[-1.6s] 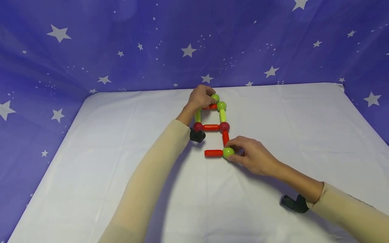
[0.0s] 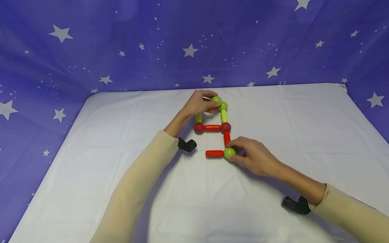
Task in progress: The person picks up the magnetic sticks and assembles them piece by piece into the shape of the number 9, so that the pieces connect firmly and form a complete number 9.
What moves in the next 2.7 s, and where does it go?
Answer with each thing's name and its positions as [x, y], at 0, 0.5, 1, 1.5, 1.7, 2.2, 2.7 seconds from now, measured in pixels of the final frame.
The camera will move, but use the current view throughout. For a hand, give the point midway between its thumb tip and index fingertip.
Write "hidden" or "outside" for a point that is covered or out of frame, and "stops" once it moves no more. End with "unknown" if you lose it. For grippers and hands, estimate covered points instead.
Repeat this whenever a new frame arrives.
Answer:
green magnetic ball: [216, 101] [214, 109] [205, 124] [197, 147] [197, 149] [199, 153] [199, 153]
left hand: [217, 99] [217, 108] [207, 125] [198, 148] [197, 151] [200, 154] [200, 155]

